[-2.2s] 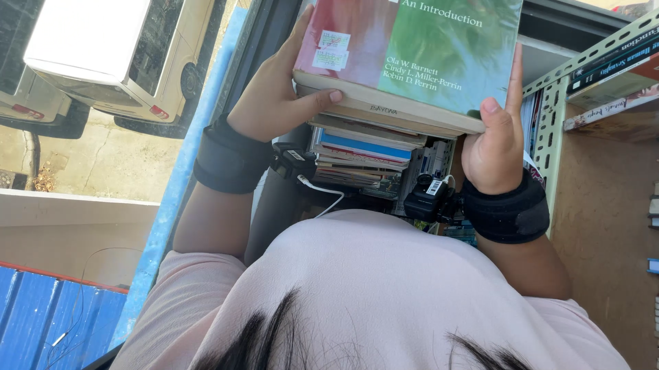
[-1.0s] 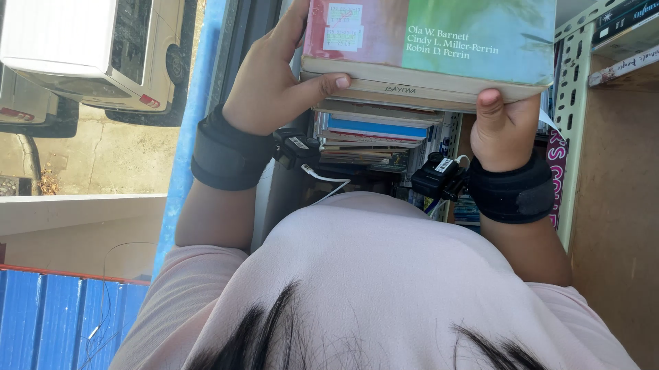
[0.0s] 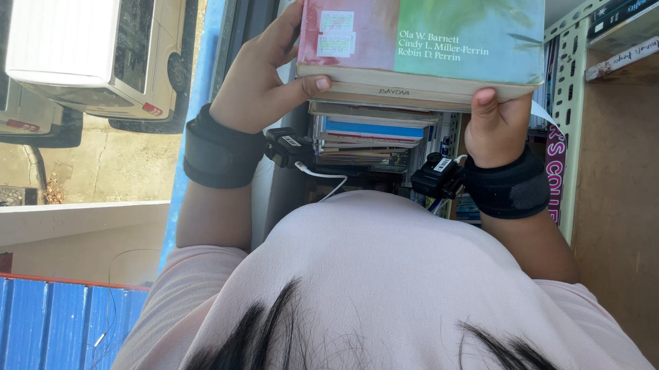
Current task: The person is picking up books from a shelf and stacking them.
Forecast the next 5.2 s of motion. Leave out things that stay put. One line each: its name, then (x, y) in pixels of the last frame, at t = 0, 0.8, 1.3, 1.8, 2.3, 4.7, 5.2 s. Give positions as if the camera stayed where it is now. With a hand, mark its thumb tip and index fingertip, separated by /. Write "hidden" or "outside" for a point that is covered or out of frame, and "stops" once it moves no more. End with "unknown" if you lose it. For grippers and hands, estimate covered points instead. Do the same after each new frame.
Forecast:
green and red Family Violence textbook: (422, 26) outside (477, 92) stops
yellow Animal's People paperback: (626, 68) (626, 68) (626, 68) (626, 68) outside (472, 15) (448, 7)
left hand: (331, 87)/(314, 4) (341, 90)/outside (302, 107)/(186, 5) outside outside (447, 61)/(412, 43) (435, 61)/(401, 8)
right hand: (483, 99)/(491, 53) (495, 92)/(509, 38) (620, 82)/(612, 47) unknown

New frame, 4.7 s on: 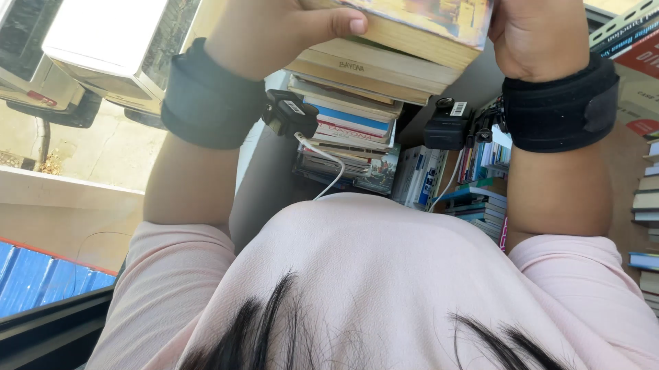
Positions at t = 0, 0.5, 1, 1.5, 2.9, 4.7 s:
yellow Animal's People paperback: (422, 15) (398, 2) (400, 3) outside (506, 130) (506, 130)
left hand: (359, 29)/(340, 13) (362, 37)/outside (359, 42)/outside (366, 52)/outside (423, 80)/outside outside
right hand: outside outside (467, 11)/outside (439, 71)/outside (571, 183)/(600, 140) outside

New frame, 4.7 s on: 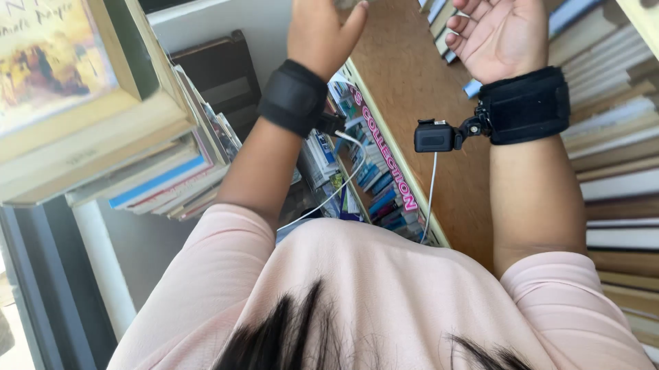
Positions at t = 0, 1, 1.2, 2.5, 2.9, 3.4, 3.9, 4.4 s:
red and pale green Exploring Diversity book: hidden outside outside (91, 50) (29, 14) outside outside outside
left hand: outside outside (349, 11)/outside (62, 121)/outside (65, 96)/outside (74, 108)/outside (87, 112)/outside (71, 111)/outside
right hand: outside outside outside outside outside (165, 62)/(156, 10) (177, 71)/(172, 11) (184, 72)/(179, 8)

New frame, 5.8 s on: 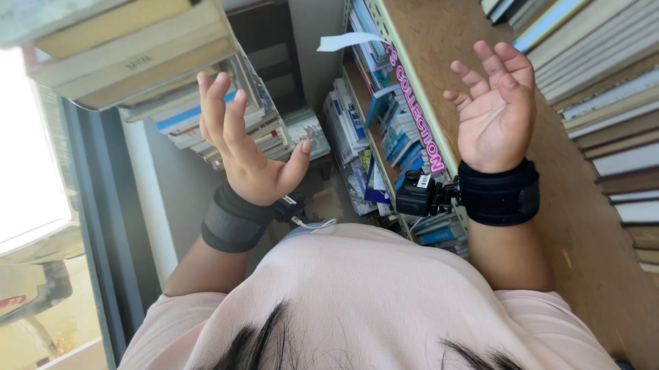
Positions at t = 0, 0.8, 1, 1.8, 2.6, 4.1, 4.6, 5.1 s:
dark Human Sexuality hardcover: outside outside outside outside (410, 14) outside (229, 6) (217, 7)
left hand: (305, 137)/(236, 92) (399, 49)/outside outside outside (363, 65)/(355, 52) (91, 102)/outside (97, 90)/(6, 26) (126, 106)/outside
right hand: (507, 80)/(503, 51) outside outside outside (498, 23)/(483, 6) outside outside (221, 70)/outside

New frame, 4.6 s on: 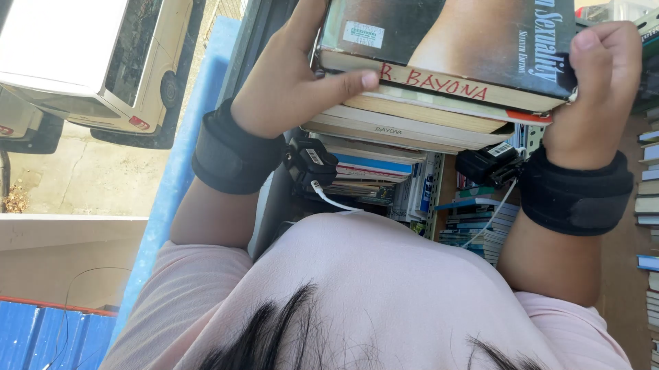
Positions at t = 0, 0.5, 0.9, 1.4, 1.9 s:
left hand: (370, 90)/outside (377, 114)/outside (370, 119)/(339, 6) (369, 128)/(340, 15) (360, 126)/(308, 6)
right hand: (587, 48)/(568, 61) (478, 133)/(555, 53) (476, 136)/(519, 78) (475, 140)/(507, 95) (525, 197)/(583, 142)

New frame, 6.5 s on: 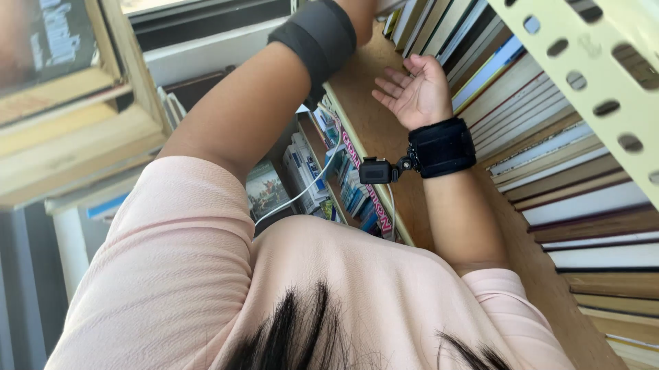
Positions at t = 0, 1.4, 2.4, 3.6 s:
bundle of books with green and black front cover: hidden (436, 157) (443, 169) (389, 273)
left hand: (364, 18)/(365, 12) (408, 145)/(444, 112) (375, 185)/(363, 119) (368, 263)/(357, 228)
right hand: (417, 58)/(402, 59) (462, 167)/(520, 137) (453, 204)/(474, 173) (417, 306)/(446, 284)

